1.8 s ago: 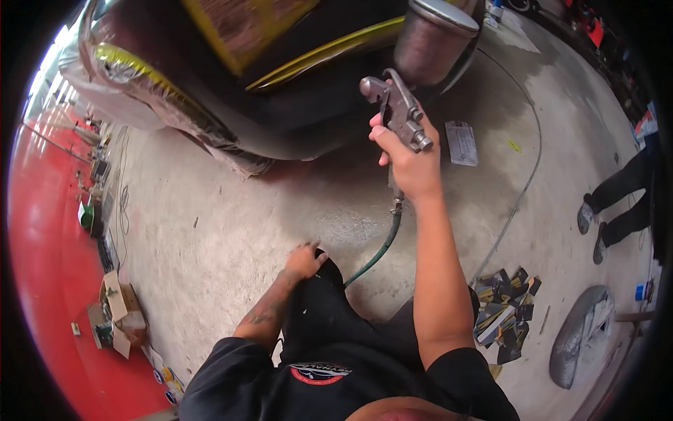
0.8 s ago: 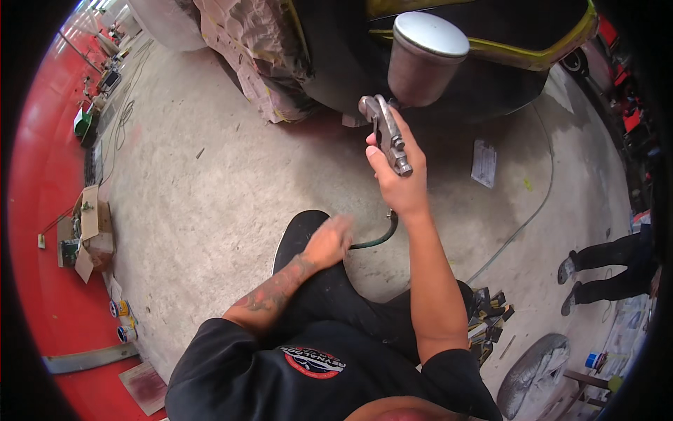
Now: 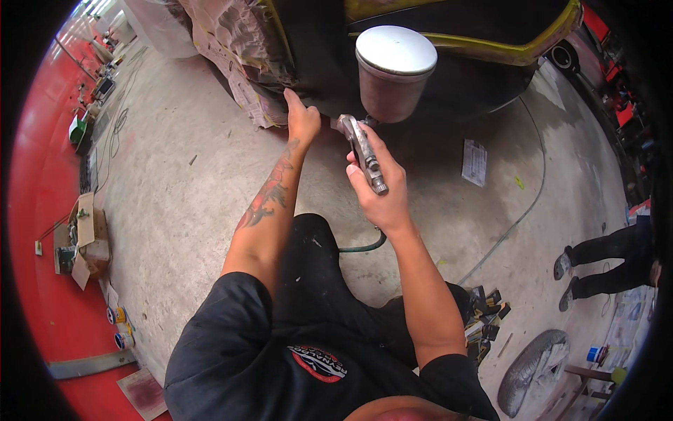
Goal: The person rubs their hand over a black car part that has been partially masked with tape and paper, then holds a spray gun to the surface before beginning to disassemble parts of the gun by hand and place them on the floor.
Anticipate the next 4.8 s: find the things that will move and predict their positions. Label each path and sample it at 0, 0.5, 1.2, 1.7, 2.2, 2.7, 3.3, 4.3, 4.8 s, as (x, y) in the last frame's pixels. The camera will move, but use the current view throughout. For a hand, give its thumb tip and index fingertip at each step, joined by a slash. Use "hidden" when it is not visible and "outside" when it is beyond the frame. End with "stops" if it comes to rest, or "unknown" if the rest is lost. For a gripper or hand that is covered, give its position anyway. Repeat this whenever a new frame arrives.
metal spray gun with paint cup: (362, 143) (365, 145) (359, 143) (362, 142) (376, 140) (385, 128) (401, 128) (418, 138) (419, 142)
left hand: (309, 103)/(288, 86) (313, 100)/(288, 86) (309, 85)/(291, 49) (306, 107)/(289, 73) (307, 84)/(336, 47) (298, 56)/(342, 27) (320, 97)/(342, 60) (349, 112)/(359, 72) (351, 83)/(341, 108)
right hand: (355, 166)/(359, 125) (359, 167)/(363, 125) (353, 165)/(356, 122) (355, 163)/(359, 120) (367, 161)/(373, 120) (371, 151)/(380, 108) (380, 149)/(397, 105) (399, 157)/(416, 118) (400, 162)/(415, 122)

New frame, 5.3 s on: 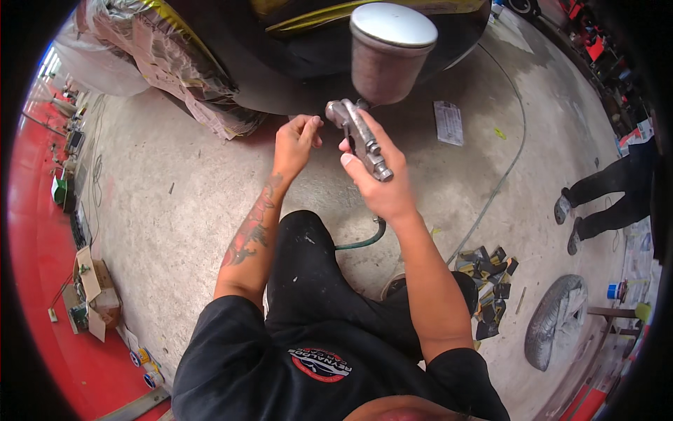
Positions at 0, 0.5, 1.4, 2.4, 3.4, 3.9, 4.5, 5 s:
metal spray gun with paint cup: (359, 129) (359, 130) (406, 117) (341, 152) (319, 135) (336, 111) (343, 106) (345, 105)
left hand: (317, 115)/(321, 124) (313, 95)/(274, 67) (378, 107)/(389, 77) (281, 112)/(296, 107) (258, 62)/(229, 38) (277, 60)/(235, 35) outside (273, 58)/(241, 23)
right hand: (350, 155)/(353, 108) (350, 154)/(351, 109) (384, 138)/(397, 97) (340, 171)/(337, 136) (312, 160)/(306, 113) (325, 146)/(324, 86) (323, 143)/(328, 79) (325, 141)/(327, 82)

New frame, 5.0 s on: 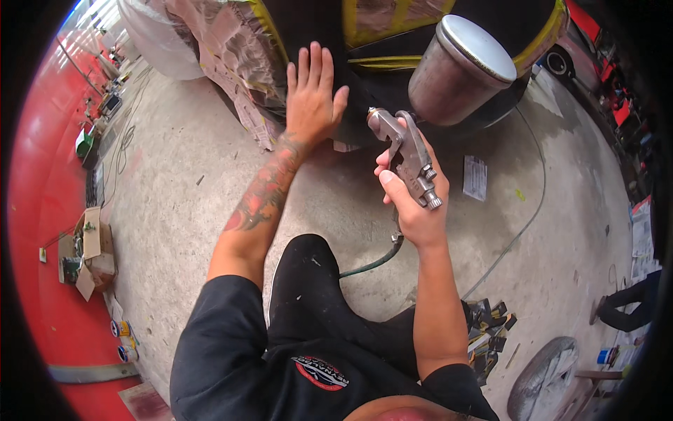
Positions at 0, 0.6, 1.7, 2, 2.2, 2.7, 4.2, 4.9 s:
metal spray gun with paint cup: (409, 145) (428, 146) (467, 131) (448, 131) (438, 136) (472, 131) (495, 121) (547, 136)
left hand: (345, 87)/(325, 47) (330, 116)/(350, 79) (340, 117)/(357, 77) (337, 107)/(350, 64) (337, 102)/(347, 58) (337, 107)/(350, 65) (431, 92)/(447, 52) (503, 5)/outside
right hand: (387, 172)/(398, 123) (408, 165)/(422, 122) (439, 150)/(456, 106) (427, 154)/(443, 105) (416, 158)/(431, 106) (447, 149)/(467, 105) (470, 132)/(494, 100) (521, 141)/(545, 109)

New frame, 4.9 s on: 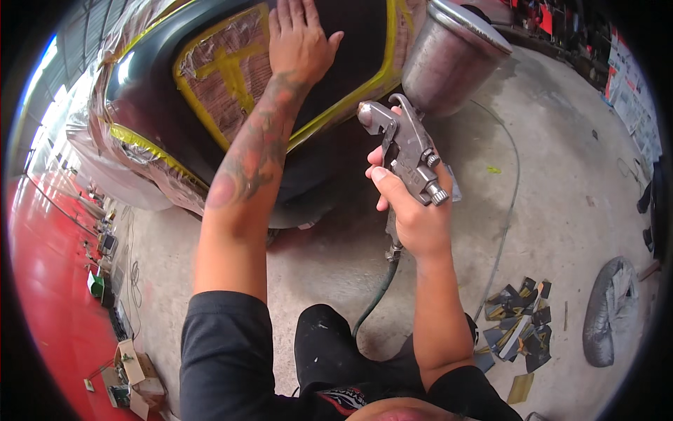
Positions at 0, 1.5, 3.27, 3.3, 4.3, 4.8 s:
metal spray gun with paint cup: (409, 138) (301, 199) (341, 77) (340, 85) (349, 124) (394, 131)
left hand: (336, 30)/outside (232, 153)/(190, 145) unknown
right hand: (380, 166)/(395, 112) (294, 231)/(286, 179) (317, 98)/(318, 84) (317, 111)/(318, 95) (332, 151)/(334, 110) (370, 159)/(379, 116)

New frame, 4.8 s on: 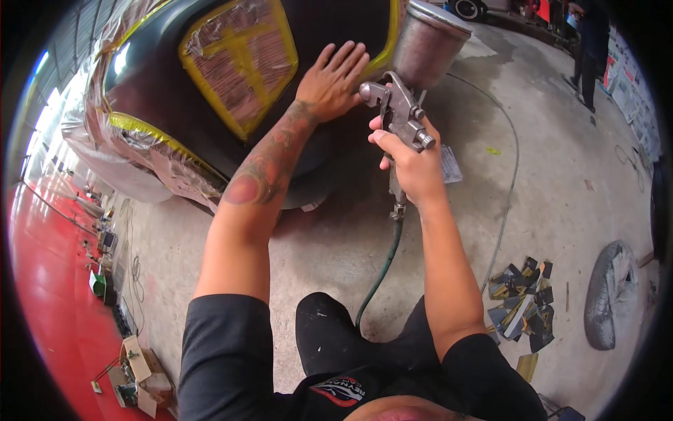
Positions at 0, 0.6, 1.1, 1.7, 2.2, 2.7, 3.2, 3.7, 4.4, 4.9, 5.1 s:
metal spray gun with paint cup: (402, 104) (421, 103) (430, 97) (447, 92) (479, 88) (469, 93) (483, 95) (477, 99) (423, 121) (426, 122) (402, 132)
left hand: (358, 91)/(366, 53) (363, 60)/(359, 17) (334, 13)/outside outside outside (324, 14)/outside outside (362, 21)/outside (335, 70)/(349, 41) (355, 62)/(365, 36) (327, 82)/(338, 55)
right hand: (380, 130)/(386, 90) (403, 125)/(407, 86) (415, 122)/(418, 76) (433, 122)/(431, 69) (462, 110)/(461, 68) (450, 118)/(452, 69) (466, 117)/(467, 75) (460, 117)/(459, 82) (414, 143)/(412, 108) (416, 143)/(414, 110) (393, 152)/(391, 115)

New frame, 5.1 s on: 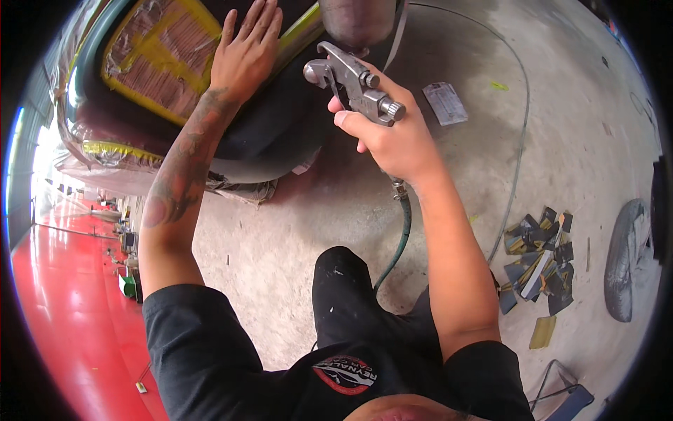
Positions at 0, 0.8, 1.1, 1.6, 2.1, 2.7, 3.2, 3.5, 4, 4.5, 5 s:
metal spray gun with paint cup: (352, 80) (302, 131) (290, 145) (268, 127) (245, 141) (258, 133) (281, 106) (285, 103) (257, 139) (257, 142) (262, 147)
left hand: (271, 41)/(275, 8) (288, 257)/(274, 236) (318, 296)/(310, 288) (273, 198)/(251, 169) (240, 160)/(210, 134) (246, 152)/(215, 127) (277, 105)/(250, 70) (268, 123)/(243, 90) (247, 170)/(221, 141) (288, 189)/(269, 154) (245, 162)/(216, 136)
right hand: (343, 109)/(336, 62) (299, 164)/(282, 119) (291, 179)/(271, 135) (265, 155)/(251, 117) (246, 168)/(232, 131) (257, 161)/(243, 124) (271, 137)/(264, 99) (276, 133)/(269, 98) (257, 169)/(241, 129) (258, 171)/(242, 131) (264, 170)/(247, 134)

